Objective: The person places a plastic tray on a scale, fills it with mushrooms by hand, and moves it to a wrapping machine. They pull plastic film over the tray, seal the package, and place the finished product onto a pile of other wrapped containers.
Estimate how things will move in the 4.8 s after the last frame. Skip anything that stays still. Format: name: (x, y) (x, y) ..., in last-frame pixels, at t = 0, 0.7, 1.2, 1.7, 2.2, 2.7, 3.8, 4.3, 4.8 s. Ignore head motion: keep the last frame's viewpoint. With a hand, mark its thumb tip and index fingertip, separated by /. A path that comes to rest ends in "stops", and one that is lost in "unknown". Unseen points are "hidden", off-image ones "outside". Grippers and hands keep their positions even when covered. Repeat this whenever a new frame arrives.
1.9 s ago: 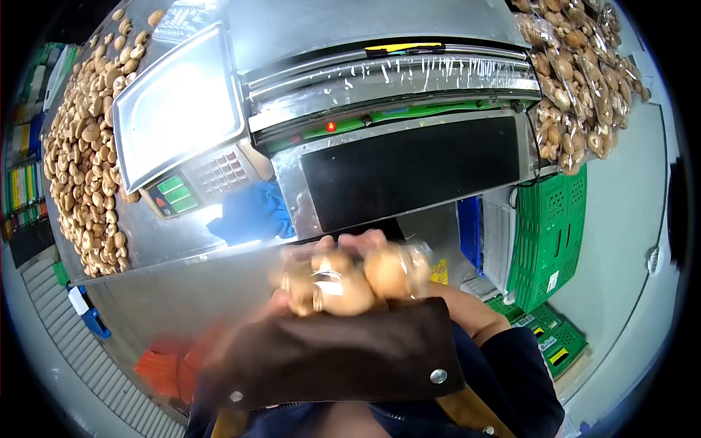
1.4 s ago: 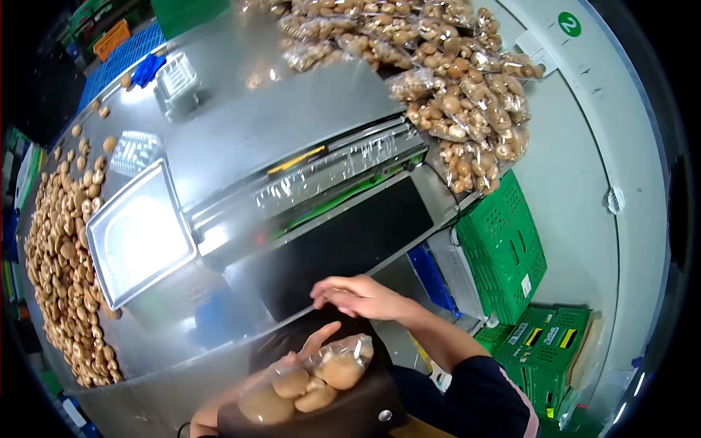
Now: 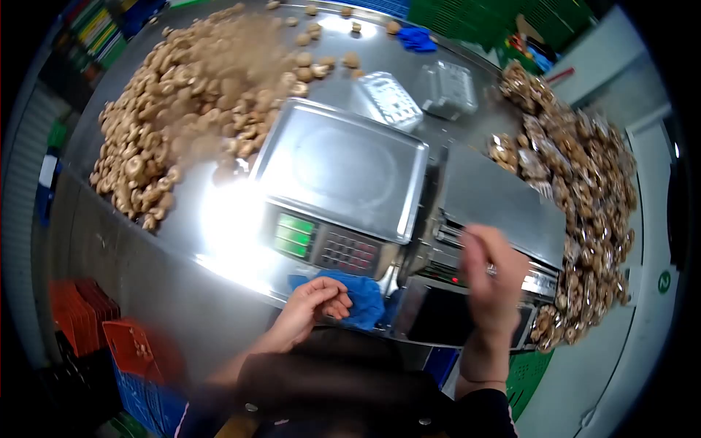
clear plastic tray: (389, 101) (371, 98) (366, 96) (371, 97) (366, 95) (189, 189) (214, 156) (214, 152) (340, 171)
left hand: (333, 287)/(343, 291) (248, 177)/(251, 152) (197, 159)/(199, 136) (229, 155)/(233, 148) (242, 183)/(243, 162) (177, 174)/(178, 163) (190, 165)/(193, 161) (181, 177)/(184, 165) (294, 187)/(294, 167)
right hand: (463, 241)/(466, 235) (371, 108)/(390, 92) (368, 109)/(385, 84) (372, 111)/(395, 84) (367, 109)/(391, 81) (184, 208)/(184, 185) (235, 156)/(238, 152) (244, 158)/(257, 142) (375, 193)/(384, 181)

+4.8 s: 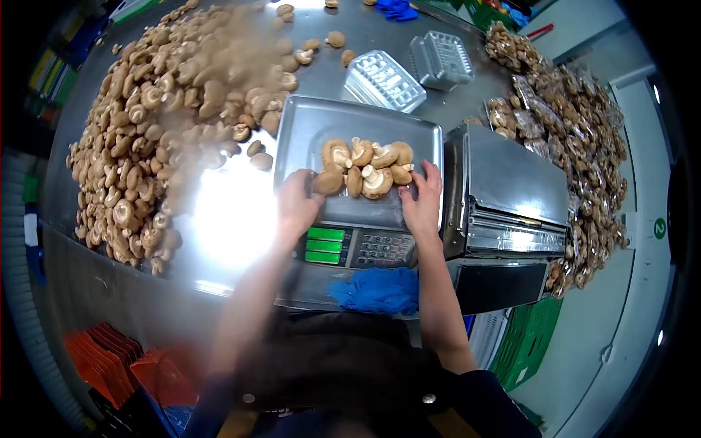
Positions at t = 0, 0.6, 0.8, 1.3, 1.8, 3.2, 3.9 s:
clear plastic tray: (363, 170) (365, 175) (365, 173) (451, 180) (539, 191) (544, 193) (543, 195)
brown mushroom: hidden hidden hidden hidden hidden (537, 163) (559, 197)
left hand: (319, 199)/(312, 175) (298, 202)/(286, 169) (312, 197)/(308, 168) (403, 213)/(391, 172) (527, 212)/(524, 196) (531, 167)/(537, 153) (548, 207)/(558, 198)
right hand: (404, 188)/(410, 174) (427, 200)/(444, 169) (409, 197)/(419, 168) (485, 205)/(493, 177) (552, 211)/(551, 194) (566, 216)/(568, 205) (559, 219)/(562, 198)

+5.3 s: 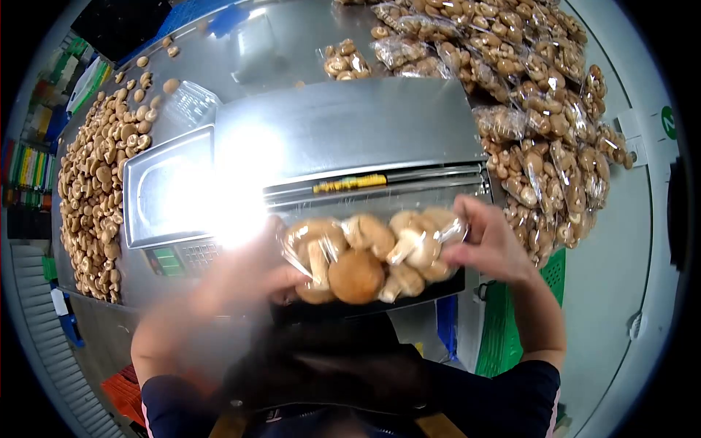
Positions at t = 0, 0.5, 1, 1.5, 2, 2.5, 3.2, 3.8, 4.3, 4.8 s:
clear plastic tray: (370, 257) (357, 272) (333, 291) (314, 336) (270, 407) (276, 375) hidden hidden hidden hidden
clear plastic tray: (192, 105) (192, 105) (192, 105) (192, 105) (192, 105) (192, 105) (192, 105) (192, 105) (184, 109) (172, 115)
brown mushroom: (356, 276) (343, 278) (318, 289) (301, 331) hidden hidden hidden hidden hidden hidden
left hand: (304, 267)/(298, 239) (260, 268)/(266, 284) (249, 276)/(247, 300) (264, 324)/(260, 329) (242, 371)/(245, 362) (315, 374)/(318, 376) (283, 314)/(290, 313) (152, 299)/(159, 300) (132, 286)/(136, 285) (134, 266)/(138, 265)
right hand: (439, 249)/(453, 233) (424, 256)/(423, 264) (434, 258)/(431, 280) (333, 323)/(332, 330) (248, 385)/(247, 383) (309, 387)/(299, 354) (381, 141)/(366, 135) (150, 223)/(156, 218) (184, 130)/(196, 94) (172, 133)/(180, 101)

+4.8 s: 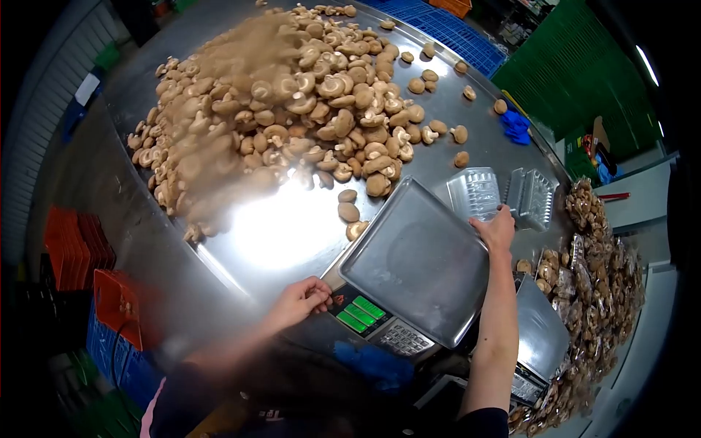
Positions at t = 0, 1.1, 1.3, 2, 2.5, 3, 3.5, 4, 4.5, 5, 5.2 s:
clear plastic tray: (475, 195) (269, 248) (276, 208) (281, 189) (381, 242) (426, 282) stops
mushroom with pale underside: hidden hidden hidden (268, 209) (366, 271) (412, 300) (417, 311) (411, 304) (341, 285) (282, 266) (282, 266)
left hand: (325, 294)/(329, 294) (241, 255)/(247, 258) (247, 215)/(252, 217) (247, 197)/(250, 185) (332, 254)/(336, 238) (381, 292)/(387, 263) (433, 288)/(439, 261) (434, 287)/(437, 266) (350, 311)/(353, 289) (375, 272)/(386, 247) (385, 264)/(396, 242)
right hand: (473, 221)/(501, 209) (300, 245)/(306, 227) (305, 212)/(307, 204) (323, 183)/(318, 179) (432, 258)/(430, 250) (462, 313)/(461, 301) (419, 323)/(432, 308) (418, 325)/(430, 312) (421, 343)/(421, 333) (450, 320)/(471, 299) (448, 317)/(460, 295)

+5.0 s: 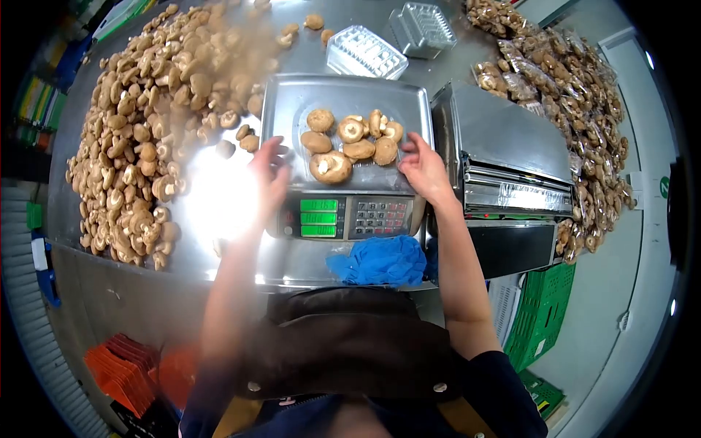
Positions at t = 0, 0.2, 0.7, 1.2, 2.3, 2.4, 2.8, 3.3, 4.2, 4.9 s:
clear plastic tray: (350, 143) (352, 147) (476, 156) (547, 150) (572, 161) (572, 161) (570, 158) (586, 220) (472, 301) (510, 360)
left hand: (285, 166)/(280, 139) (300, 158)/(298, 133) (432, 183)/(422, 113) (532, 146)/(534, 118) (579, 142)/(575, 139) (557, 92)/(550, 82) (528, 127)/(520, 125) (543, 188)/(537, 195) (405, 292)/(403, 301) (523, 354)/(527, 317)
right hand: (403, 166)/(410, 135) (401, 166)/(398, 139) (510, 171)/(504, 141) (557, 169)/(554, 152) (621, 190)/(619, 182) (615, 150)/(614, 137) (565, 163)/(559, 161) (586, 226)/(582, 231) (504, 284)/(504, 290) (477, 325)/(466, 327)

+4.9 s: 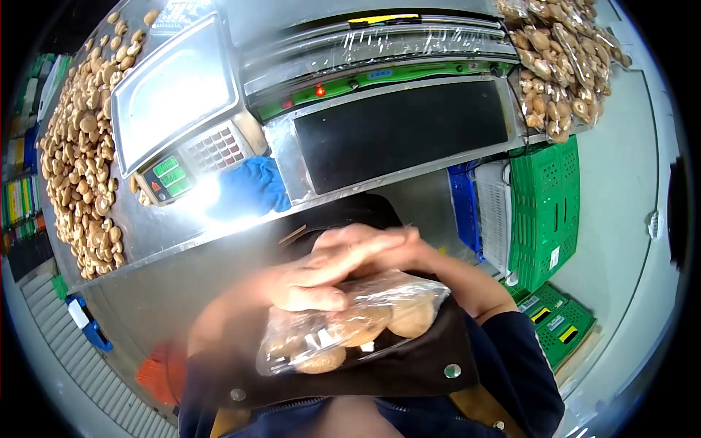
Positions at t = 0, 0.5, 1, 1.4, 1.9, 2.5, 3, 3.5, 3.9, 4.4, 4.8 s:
clear plastic tray: (350, 324) (401, 242) hidden hidden hidden hidden hidden hidden hidden hidden hidden
clear plastic tray: (177, 15) (177, 15) (177, 15) (177, 15) (177, 15) (177, 15) (174, 25) (166, 30) (158, 33) (114, 27) (82, 155)
left hand: (342, 321)/(398, 238) (385, 217)/(394, 207) (314, 158)/(320, 153) (254, 178)/(262, 173) (104, 260)/(98, 272) (86, 216)/(76, 223) (102, 211)/(91, 209) (98, 193)/(85, 201) (130, 207)/(112, 203) (98, 205)/(95, 202) (98, 202)/(95, 203)
right hand: (334, 255)/(319, 257) (430, 264)/(418, 232) (605, 29)/(587, 14) outside (174, 62)/(193, 84) (118, 62)/(122, 53) (178, 28)/outside (169, 37)/(180, 2) (164, 38)/(170, 6) (118, 26)/(118, 18) (85, 158)/(86, 148)

